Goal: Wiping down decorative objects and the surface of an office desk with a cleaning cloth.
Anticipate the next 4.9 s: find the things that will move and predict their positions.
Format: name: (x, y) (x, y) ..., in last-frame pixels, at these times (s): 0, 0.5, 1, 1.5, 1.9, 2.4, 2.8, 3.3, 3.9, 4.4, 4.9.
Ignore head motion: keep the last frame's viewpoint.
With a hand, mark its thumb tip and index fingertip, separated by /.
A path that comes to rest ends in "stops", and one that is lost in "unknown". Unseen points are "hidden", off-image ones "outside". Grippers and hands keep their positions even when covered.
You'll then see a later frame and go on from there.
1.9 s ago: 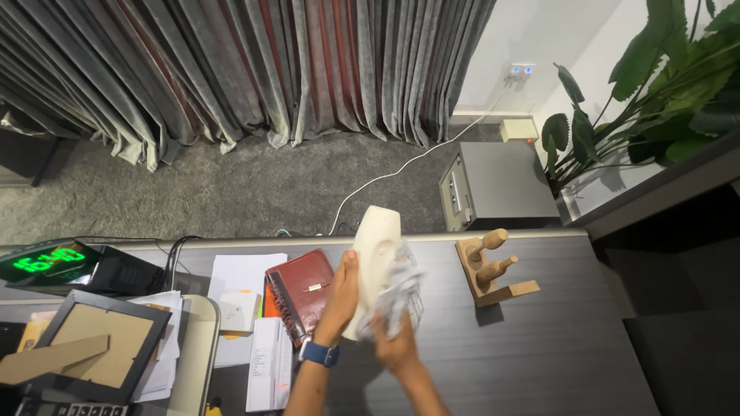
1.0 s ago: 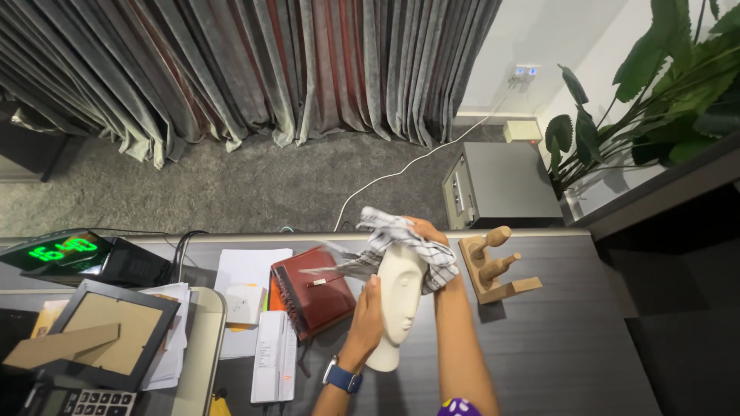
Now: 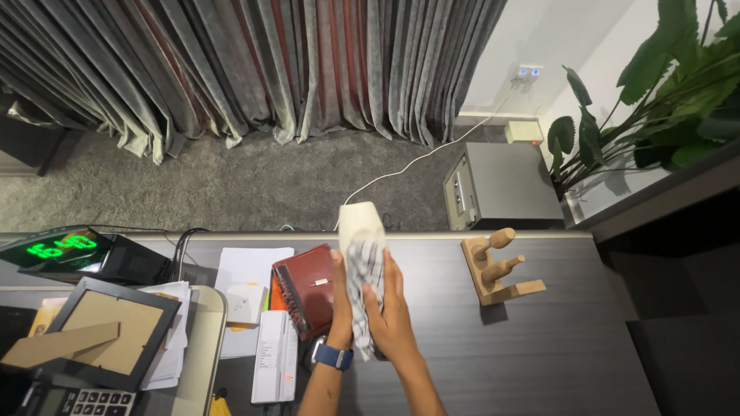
cream face-shaped vase: (360, 260) (388, 296) (380, 261) (389, 259) (385, 274) (373, 259) (374, 294) (353, 279) (371, 233) (363, 246) (364, 245)
white checked cloth: (365, 283) (389, 235) (399, 300) (440, 287) (444, 289) (400, 303) (398, 251) (395, 328) (399, 335) stops
left hand: (335, 258)/(367, 252) (373, 274)/(377, 265) (384, 271)/(372, 257) (373, 256)/(400, 242) (360, 265)/(384, 249) (348, 268)/(359, 252) (371, 301)/(361, 273) (364, 286)/(342, 265) (387, 243)/(362, 222) (382, 253)/(357, 236) (382, 257)/(348, 240)
right hand: (367, 286)/(388, 248) (391, 221)/(387, 222) (411, 294)/(399, 275) (439, 309)/(443, 287) (451, 298)/(444, 288) (397, 303)/(393, 286) (391, 258)/(388, 257) (405, 312)/(420, 299) (382, 348)/(397, 337) stops

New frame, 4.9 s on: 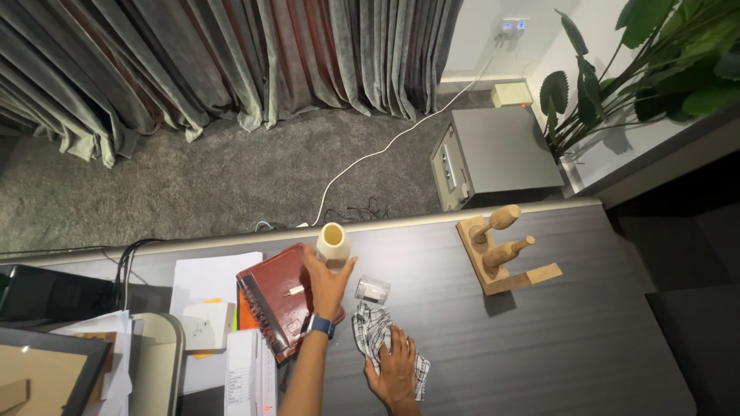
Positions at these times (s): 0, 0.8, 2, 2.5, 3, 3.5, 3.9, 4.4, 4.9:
white checked cloth: (383, 343) (389, 346) (344, 327) (397, 327) (403, 337) (409, 350) stops
small clear glass ornament: (371, 290) (384, 281) (339, 313) (355, 310) (340, 287) (340, 280) stops
wooden bottle-and-goblet bookend: (501, 252) (501, 252) (501, 252) (501, 252) (501, 252) (501, 252) (502, 255) (454, 319) (411, 316)
left hand: (352, 258)/(310, 243) (384, 300)/(374, 276) (334, 293)/(356, 291) (382, 312)/(359, 291) (350, 294)/(333, 275) (351, 305)/(319, 280) (363, 351)/(329, 332) (383, 354)/(340, 307) (396, 350)/(379, 346)
right hand: (368, 357)/(382, 346) (369, 356)/(382, 341) (371, 303)/(359, 295) (399, 308)/(404, 308) (393, 338)/(411, 329) (474, 300)/(522, 310) (499, 273)/(531, 268) (488, 336)/(495, 310) (443, 295)/(444, 290)

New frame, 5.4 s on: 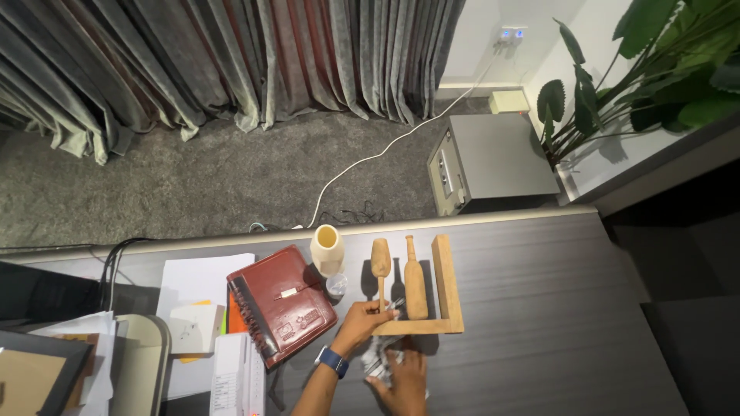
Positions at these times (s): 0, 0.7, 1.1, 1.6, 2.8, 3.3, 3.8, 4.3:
white checked cloth: (385, 356) (464, 295) (425, 265) (421, 233) (417, 230) (431, 265) (435, 262) (419, 232)
wooden bottle-and-goblet bookend: (415, 289) (399, 279) (401, 279) (399, 275) (395, 266) (391, 265) stops
left hand: (395, 314)/(391, 316) (379, 293)/(370, 299) (390, 280)/(366, 264) (385, 285)/(355, 263) (374, 287)/(350, 252) stops
right hand: (369, 378)/(387, 348) (457, 305)/(471, 295) (413, 289)/(428, 263) (412, 241)/(424, 218) (407, 243)/(414, 216) (424, 264)/(420, 260) (410, 263)/(403, 242) (399, 231)/(399, 217)

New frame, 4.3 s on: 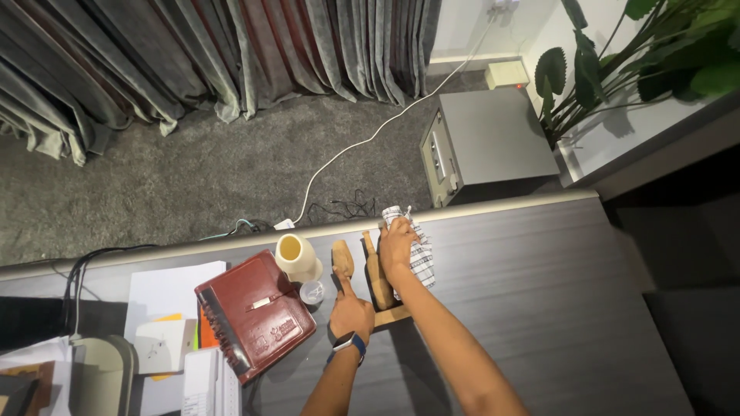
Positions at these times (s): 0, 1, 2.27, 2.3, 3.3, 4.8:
white checked cloth: (409, 245) (418, 247) (370, 272) (368, 272) (373, 271) (384, 282)
wooden bottle-and-goblet bookend: (378, 278) (384, 282) (391, 288) (391, 286) (389, 289) (388, 282)
left hand: (359, 300)/(331, 265) (360, 303)/(340, 262) (370, 296)/(357, 283) (373, 295)/(361, 292) (368, 306)/(353, 282) (368, 295)/(358, 290)
right hand: (392, 237)/(392, 220) (405, 261)/(400, 229) (373, 291)/(398, 267) (368, 291)/(395, 264) (373, 283)/(402, 260) (336, 249)/(362, 231)

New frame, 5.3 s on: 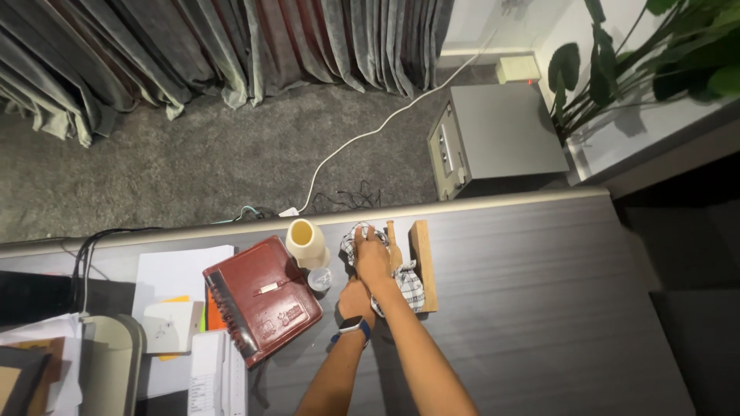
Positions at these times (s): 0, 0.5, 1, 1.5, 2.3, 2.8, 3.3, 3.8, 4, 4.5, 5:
white checked cloth: (387, 268) (383, 270) (427, 306) (401, 317) (445, 361) (445, 360) (446, 359) (416, 366) (355, 364) (185, 377) outside
wooden bottle-and-goblet bookend: (398, 268) (398, 271) (393, 271) (392, 268) (393, 268) (407, 268) (398, 278) (384, 285) stops
left hand: (375, 283)/(363, 281) (374, 281)/(356, 266) (375, 274)/(360, 280) (364, 279)/(358, 280) (365, 281)/(358, 281) (373, 271)/(368, 265) (363, 282)/(363, 271) (328, 378)/(335, 359) (211, 400)/(210, 380) outside outside
right hand: (355, 243)/(358, 228) (366, 267)/(370, 256) (440, 295)/(459, 278) (385, 322)/(403, 318) (434, 351)/(450, 328) (435, 351)/(440, 336) (434, 351)/(439, 333) (417, 342)/(431, 334) (362, 342)/(378, 329) (181, 348)/(191, 328) outside

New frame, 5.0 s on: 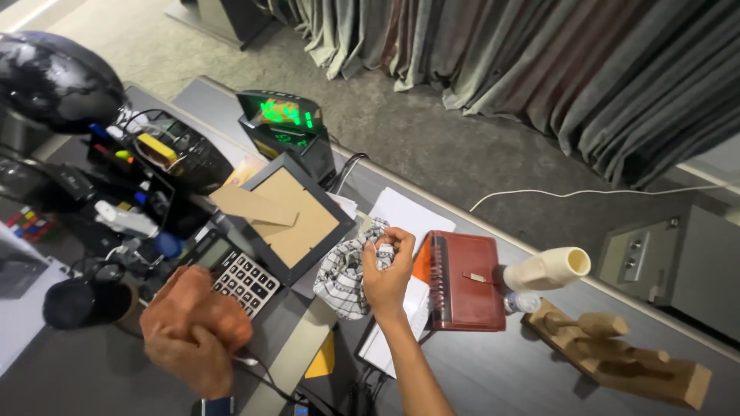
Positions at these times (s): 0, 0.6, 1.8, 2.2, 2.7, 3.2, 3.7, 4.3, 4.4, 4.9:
white checked cloth: (350, 272) (388, 271) (506, 348) stops
orange cloth: (197, 314) (322, 253) (588, 324) (619, 369) outside (576, 405) outside (698, 395) outside outside
left hand: (198, 326)/(176, 330) (293, 272)/(300, 253) (577, 316)/(573, 300) (603, 333)/(605, 325) (514, 356)/(514, 333) (515, 366)/(519, 335) (508, 361)/(525, 337) (509, 362)/(527, 338) (510, 361)/(526, 337) (527, 373)/(534, 346)
right hand: (369, 244)/(386, 231) (405, 239)/(423, 224) (631, 385)/(648, 345) (612, 386)/(638, 365) outside outside/(578, 410) outside (684, 374)/(704, 370) (662, 396)/(688, 393) (646, 410)/(678, 413)

